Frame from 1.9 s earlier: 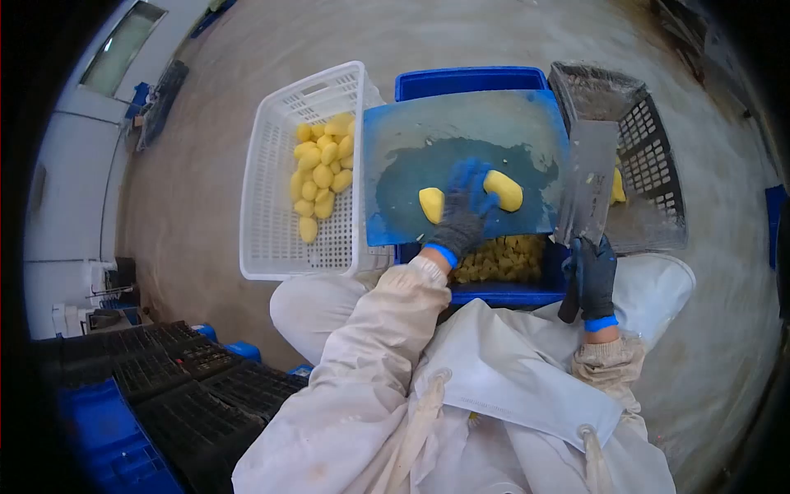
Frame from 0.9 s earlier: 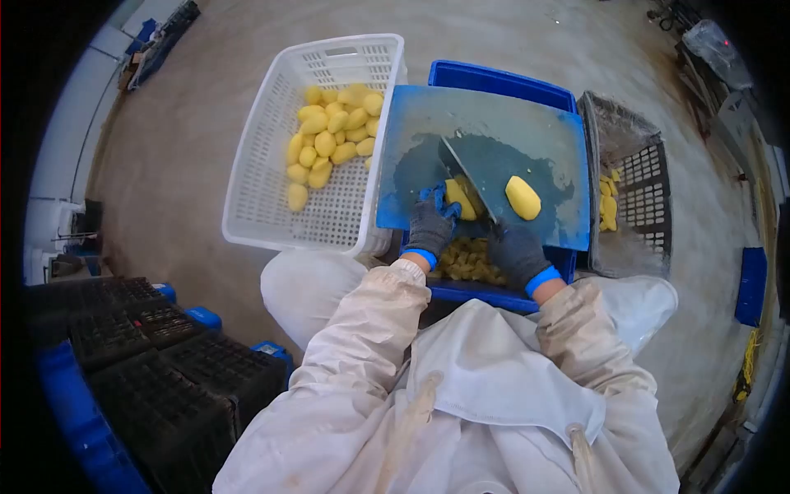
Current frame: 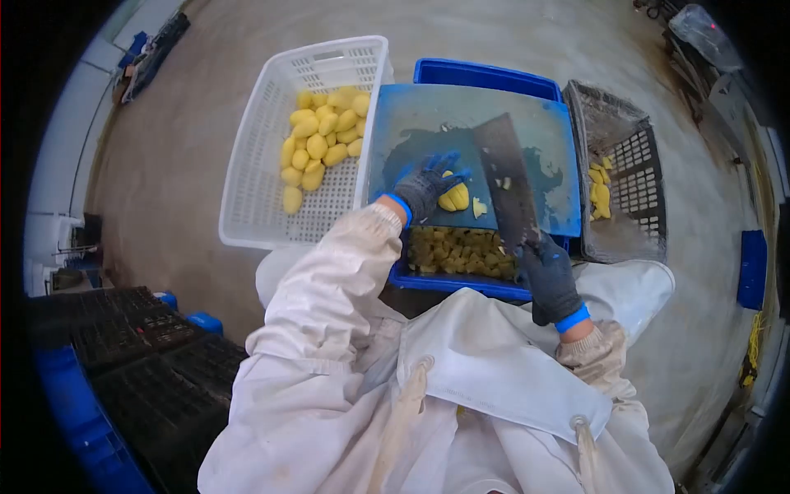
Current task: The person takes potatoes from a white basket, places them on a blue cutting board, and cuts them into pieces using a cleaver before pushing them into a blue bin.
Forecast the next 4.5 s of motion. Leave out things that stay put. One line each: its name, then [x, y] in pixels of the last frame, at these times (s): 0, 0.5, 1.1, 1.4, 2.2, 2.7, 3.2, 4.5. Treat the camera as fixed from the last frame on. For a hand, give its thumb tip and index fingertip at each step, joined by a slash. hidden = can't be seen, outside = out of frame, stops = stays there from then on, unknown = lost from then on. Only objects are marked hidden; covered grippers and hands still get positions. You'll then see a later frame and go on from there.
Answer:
steel cleaver: [507, 180] [498, 203] [486, 198] [483, 213] [579, 212] [526, 193] [476, 191] [530, 194]
peeled potato half: [454, 194] [472, 197] [468, 199] [475, 199] [499, 268] hidden hidden hidden
peeled potato half: [511, 187] [511, 187] [511, 187] [511, 187] [511, 187] [464, 199] [457, 193] [474, 190]
left hand: [433, 198]/[463, 171] [463, 214]/[455, 183] [458, 213]/[453, 194] [457, 210]/[453, 192] [506, 271]/[516, 240] [468, 217]/[471, 182] [457, 207]/[436, 181] [465, 211]/[472, 177]
right hand: [523, 247]/[520, 234] [515, 260]/[521, 258] [504, 262]/[510, 262] [498, 269]/[505, 269] [568, 262]/[565, 256] [546, 252]/[546, 244] [516, 238]/[520, 237] [539, 253]/[535, 248]

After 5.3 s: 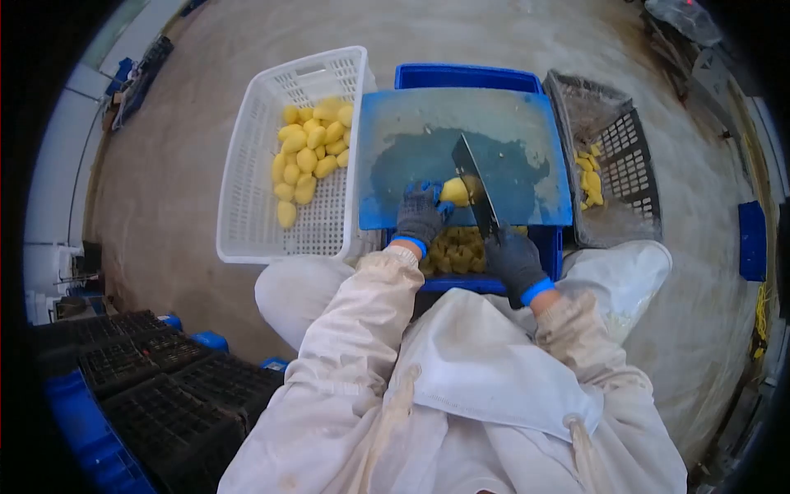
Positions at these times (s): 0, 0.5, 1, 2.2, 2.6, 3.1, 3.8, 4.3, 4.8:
steel cleaver: [475, 185] [459, 197] [561, 176] [509, 153] [506, 153] [483, 184] [481, 187] [477, 181] [469, 171]
large peeled potato: hidden hidden hidden [343, 187] [417, 153] [457, 190] stops
left hand: [449, 204]/[439, 185] [448, 203]/[439, 184] [491, 207]/[485, 188] [341, 175]/[349, 176] [423, 133]/[426, 141] [448, 160]/[444, 162] stops
right hand: [491, 238]/[498, 239] [477, 254]/[484, 252] [558, 238]/[554, 229] [523, 199]/[524, 192] [519, 208]/[519, 199] [495, 242]/[501, 234] [495, 247]/[500, 242] [497, 242]/[503, 240] [485, 229]/[491, 225]

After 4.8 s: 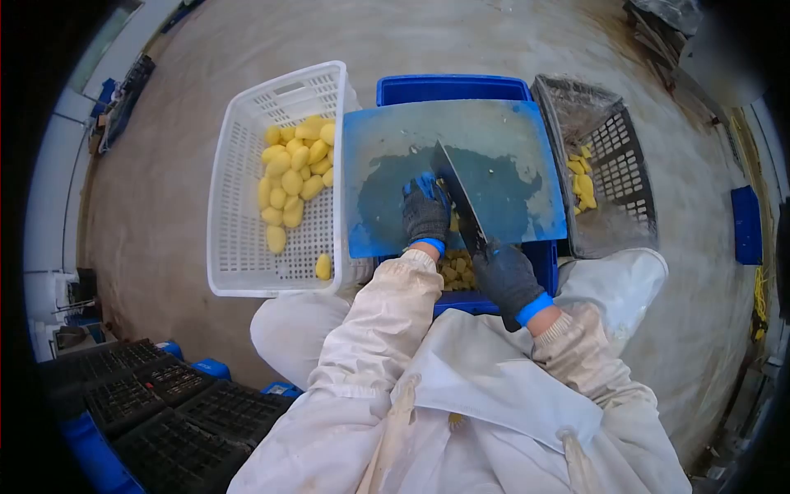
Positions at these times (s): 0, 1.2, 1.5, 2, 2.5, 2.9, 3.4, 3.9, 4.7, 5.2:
steel cleaver: [459, 198] [424, 202] [454, 200] [430, 195] [430, 214] [481, 202] [463, 211] [446, 212] [460, 213] [559, 200]
large peeled potato: [449, 212] [409, 213] [423, 209] [423, 207] [422, 208] [428, 211] [442, 216] [434, 220] [435, 221] [475, 295]
left hand: [438, 182]/[430, 180] [414, 222]/[390, 205] [415, 216]/[400, 198] [415, 214]/[401, 201] [411, 215]/[401, 200] [412, 202]/[433, 169] [442, 234]/[416, 201] [430, 236]/[411, 211] [439, 227]/[418, 194] [488, 262]/[483, 229]
right hand: [478, 258]/[484, 252] [447, 256]/[451, 258] [476, 255]/[482, 249] [458, 249]/[463, 247] [459, 266]/[469, 262] [502, 269]/[501, 255] [486, 262]/[493, 258] [476, 259]/[482, 256] [487, 276]/[490, 266] [551, 253]/[548, 244]

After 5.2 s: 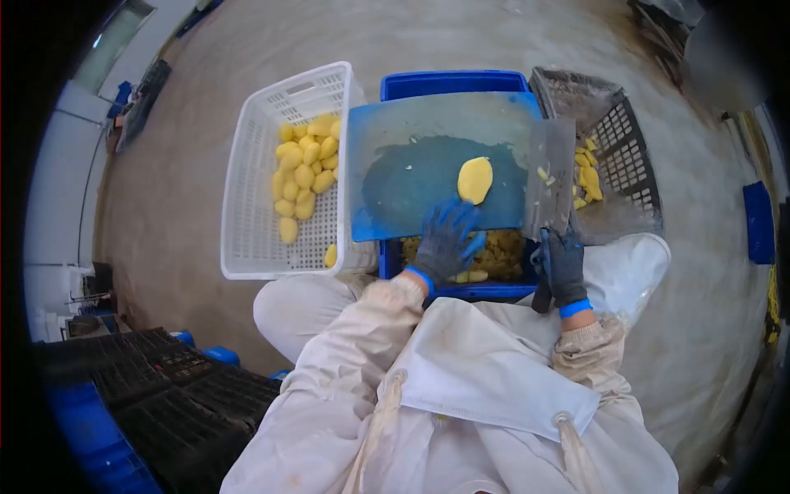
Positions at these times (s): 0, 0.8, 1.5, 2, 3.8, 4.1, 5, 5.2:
steel cleaver: [549, 179] [460, 199] [438, 192] [434, 185] [446, 187] [530, 178] [516, 173] [514, 176]
flat-cut potato half: [475, 180] [433, 200] [431, 202] [430, 201] [456, 199] [466, 198] hidden hidden
oval peeled potato: [331, 256] [331, 256] [331, 256] [331, 256] [331, 256] [331, 256] [331, 256] [316, 219]
left hand: [482, 243]/[477, 210] [426, 213]/[406, 198] [426, 211]/[414, 196] [426, 207]/[413, 186] [443, 216]/[432, 187] [479, 213]/[466, 174] [342, 257]/[327, 254] [330, 226]/[321, 229]
right hand: [543, 231]/[542, 224] [483, 250]/[485, 240] [475, 241]/[483, 237] [467, 235]/[473, 231] [467, 250]/[470, 247] [534, 243]/[531, 231] [531, 228]/[526, 214] [526, 232]/[524, 220]

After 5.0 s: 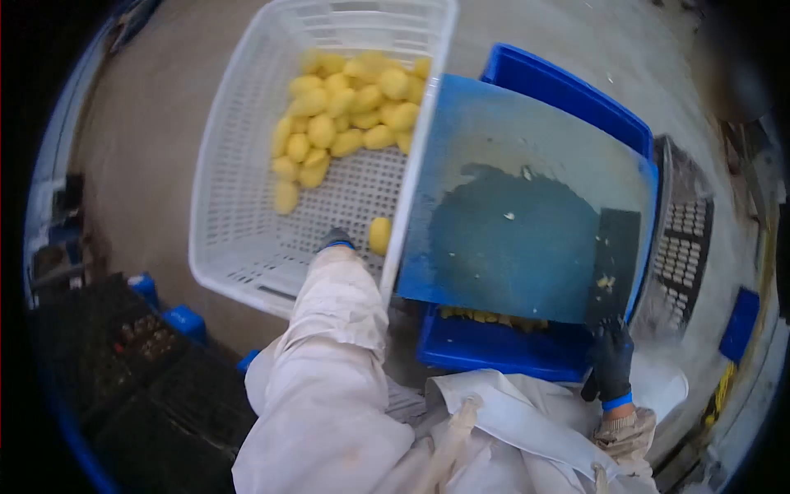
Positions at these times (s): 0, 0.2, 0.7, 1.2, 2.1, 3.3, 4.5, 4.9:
steel cleaver: [614, 266] [610, 268] [613, 268] [581, 312] [570, 292] [536, 246] [542, 316] [534, 292]
oval peeled potato: [380, 235] [328, 207] [516, 257] [515, 255] [522, 242] [515, 244] [499, 254] [501, 255]
left hand: [344, 232]/[326, 223] [344, 206]/[329, 204] [545, 282]/[532, 242] [533, 257]/[519, 234] [521, 247]/[517, 233] [511, 250]/[504, 235] [497, 281]/[485, 264] [495, 287]/[485, 271]
right hand: [601, 337]/[604, 319] [596, 341]/[599, 325] [594, 330]/[597, 320] [564, 372]/[568, 353] [565, 358]/[570, 346] [536, 315]/[538, 304] [559, 373]/[563, 358] [548, 356]/[551, 347]

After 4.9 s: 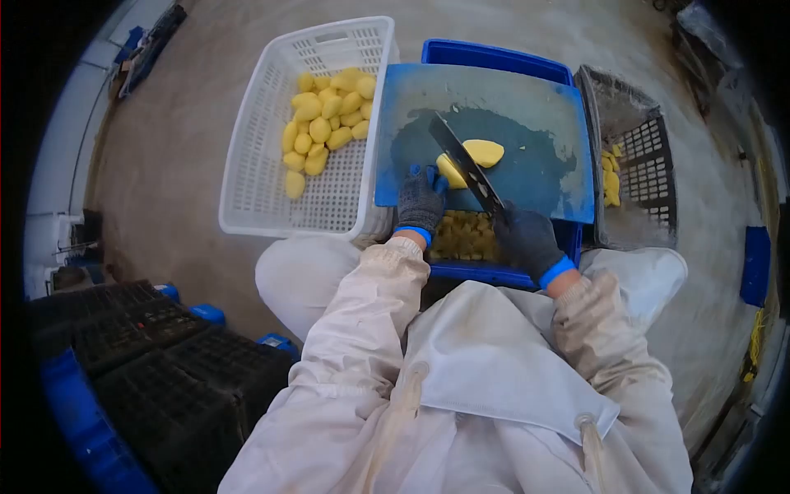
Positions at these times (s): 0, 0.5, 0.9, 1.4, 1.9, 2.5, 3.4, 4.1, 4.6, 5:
steel cleaver: [465, 165] [456, 175] [536, 183] [504, 206] [490, 210] [602, 209] [611, 218] [609, 208] stops
oval peeled potato: [452, 170] [454, 171] [461, 175] [475, 182] [478, 179] [494, 184] hidden hidden hidden hidden
small potato chunks: hidden hidden hidden hidden hidden hidden hidden [521, 220] [500, 205] [507, 219]
left hand: [444, 181]/[435, 174] [439, 179]/[432, 163] [447, 179]/[459, 158] [468, 194]/[459, 177] [465, 193]/[458, 178] [492, 198]/[491, 168] [503, 226]/[503, 211] [519, 238]/[528, 209] [488, 209]/[501, 188] [497, 226]/[507, 195]
right hand: [499, 220]/[504, 218] [496, 227]/[499, 219] [546, 251]/[544, 245] [524, 261]/[528, 259] [509, 260]/[515, 261] [595, 263]/[590, 261] [604, 262]/[602, 259] [598, 263]/[595, 256] stops

